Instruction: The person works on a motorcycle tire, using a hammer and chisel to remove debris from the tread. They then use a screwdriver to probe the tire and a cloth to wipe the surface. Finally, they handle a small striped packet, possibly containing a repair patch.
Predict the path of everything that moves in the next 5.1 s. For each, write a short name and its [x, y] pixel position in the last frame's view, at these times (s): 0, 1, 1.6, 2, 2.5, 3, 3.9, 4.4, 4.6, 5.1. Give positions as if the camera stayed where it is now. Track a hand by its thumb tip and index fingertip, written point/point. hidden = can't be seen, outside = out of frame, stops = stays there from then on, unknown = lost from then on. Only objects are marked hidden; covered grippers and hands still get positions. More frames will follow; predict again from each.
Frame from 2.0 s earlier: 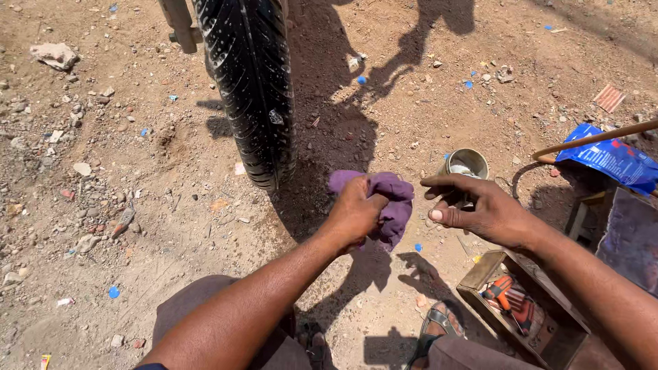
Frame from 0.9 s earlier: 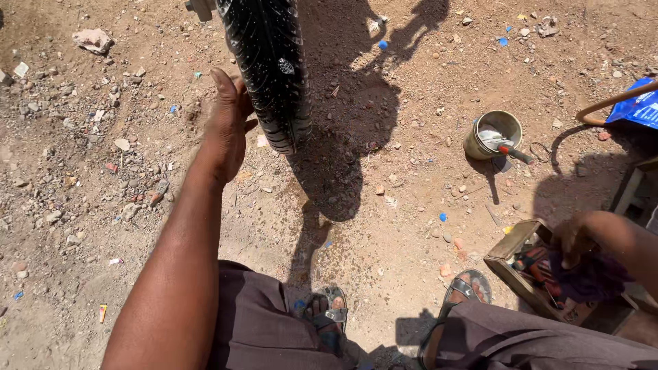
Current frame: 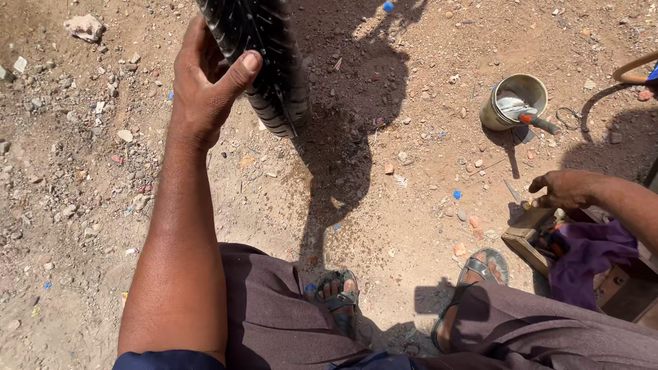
motorcycle wheel with black tire: [261, 60] [263, 27] [265, 53] [267, 55] [273, 54] [264, 45] [266, 41] [278, 66] [278, 67] [278, 61]
left hand: [260, 67]/[221, 8] [280, 65]/[233, 7] [293, 83]/[224, 1] [279, 77]/[232, 7] [301, 119]/[250, 48] [268, 52]/outside [317, 98]/[251, 30] [267, 35]/[232, 4] [271, 36]/outside [301, 85]/[234, 13]

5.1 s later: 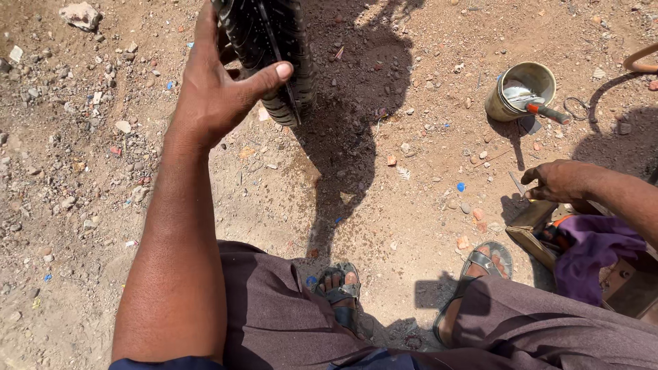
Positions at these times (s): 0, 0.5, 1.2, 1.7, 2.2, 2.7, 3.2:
motorcycle wheel with black tire: [269, 53] [262, 46] [263, 49] [262, 56] [249, 41] [255, 44] [252, 53]
left hand: [291, 79]/[220, 2] [287, 129]/[239, 69] [255, 55]/[196, 0] [254, 23]/outside [231, 34]/outside [283, 99]/[219, 21] [235, 28]/outside

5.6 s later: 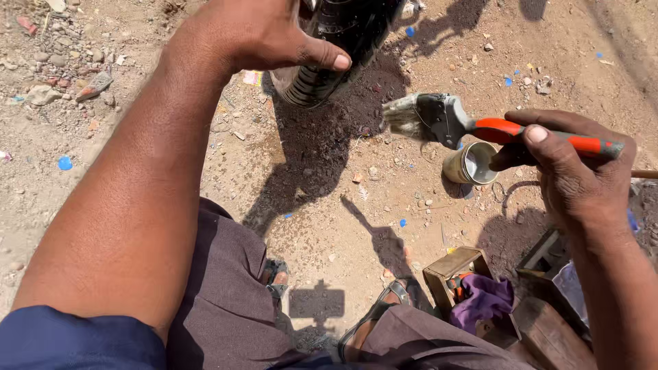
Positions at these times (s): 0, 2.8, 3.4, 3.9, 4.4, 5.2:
purple cloth: [483, 301] [483, 301] [529, 295] [505, 327] stops
motorcycle wheel with black tire: [334, 43] hidden hidden [332, 63] [306, 50] [303, 50]
paintbrush with orange and grey handle: [493, 128] [516, 163] [510, 175] stops
orange and black T-handle tire reamer: hidden hidden [481, 265] [486, 227] [499, 126] [401, 61]
right hand: [535, 138]/[523, 130] [523, 182]/[537, 177] [507, 303]/[517, 306] [505, 317]/[490, 289] [508, 146]/[526, 106] [406, 67]/[441, 15]

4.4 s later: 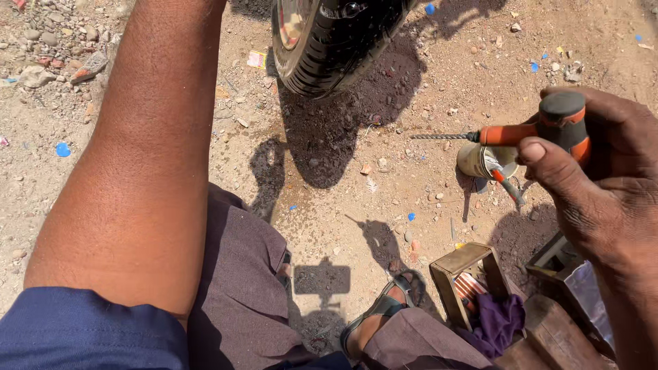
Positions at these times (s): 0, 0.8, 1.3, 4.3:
motorcycle wheel with black tire: [334, 41] [349, 38] [362, 35] hidden
orange and black T-handle tire reamer: [524, 134] [424, 63] [478, 67] [450, 145]
left hand: [289, 59]/[272, 38] outside outside unknown
right hand: [537, 154]/[557, 115] [448, 68]/[492, 18] [477, 80]/[541, 55] [427, 139]/[454, 130]

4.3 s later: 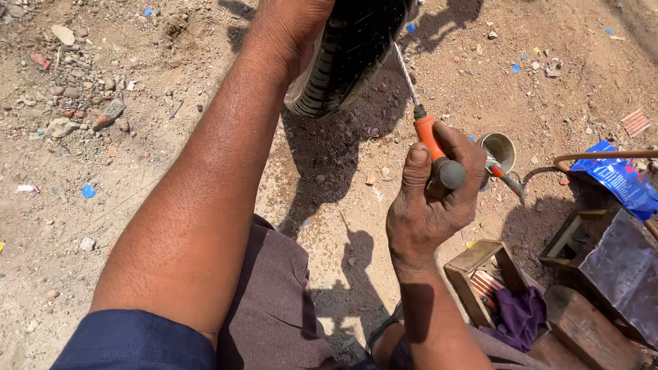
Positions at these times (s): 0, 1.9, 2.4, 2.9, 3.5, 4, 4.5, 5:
motorcycle wheel with black tire: hidden [282, 60] [289, 60] [308, 60] [328, 60] [289, 64] [288, 57] [298, 39]
paintbrush with orange and grey handle: [497, 172] [497, 172] [522, 174] [541, 139] [594, 39] [461, 191] [452, 199] [441, 207]
orange and black T-handle tire reamer: [432, 142] [457, 242] [434, 251] stops
right hand: [415, 142]/[438, 131] [430, 241]/[453, 250] [554, 175]/[540, 181] [591, 64]/[571, 80] [600, 113]/[581, 112] [473, 198]/[467, 186] [466, 205]/[458, 195] [451, 205]/[450, 204]

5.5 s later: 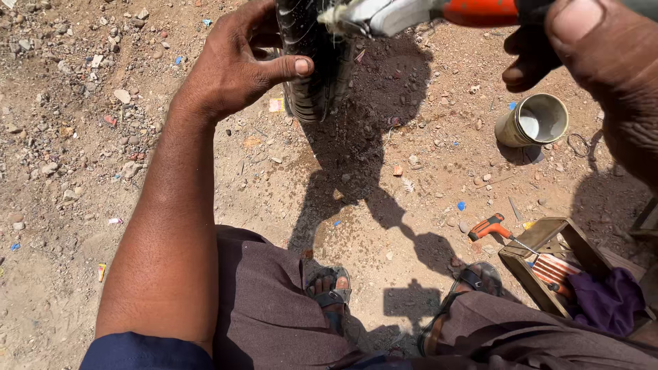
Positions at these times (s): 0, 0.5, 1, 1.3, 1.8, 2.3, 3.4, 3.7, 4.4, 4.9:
motorcycle wheel with black tire: [313, 57] [328, 65] [322, 71] [319, 70] [315, 74] [317, 74] [335, 61] [326, 62] [331, 57] [327, 63]
paintbrush with orange and grey handle: [473, 10] [373, 170] [396, 177] [404, 152] [408, 169] [484, 81] [405, 149] [487, 61] [370, 170] [430, 92]
left hand: [310, 71]/[295, 5] outside/[278, 3] [307, 80]/[289, 17] [323, 103]/[300, 24] [304, 35]/[279, 25] [315, 85]/[291, 16] [309, 78]/[298, 25] [323, 99]/[303, 20] [224, 7]/[268, 0] [292, 49]/[289, 23]
right hand: [492, 97]/[485, 66] [388, 207]/[368, 178] [402, 202]/[389, 176] [421, 183]/[408, 155] [432, 201]/[418, 171] [487, 147]/[487, 98] [432, 191]/[416, 160] [496, 131]/[504, 92] [394, 208]/[363, 184] [446, 162]/[430, 137]

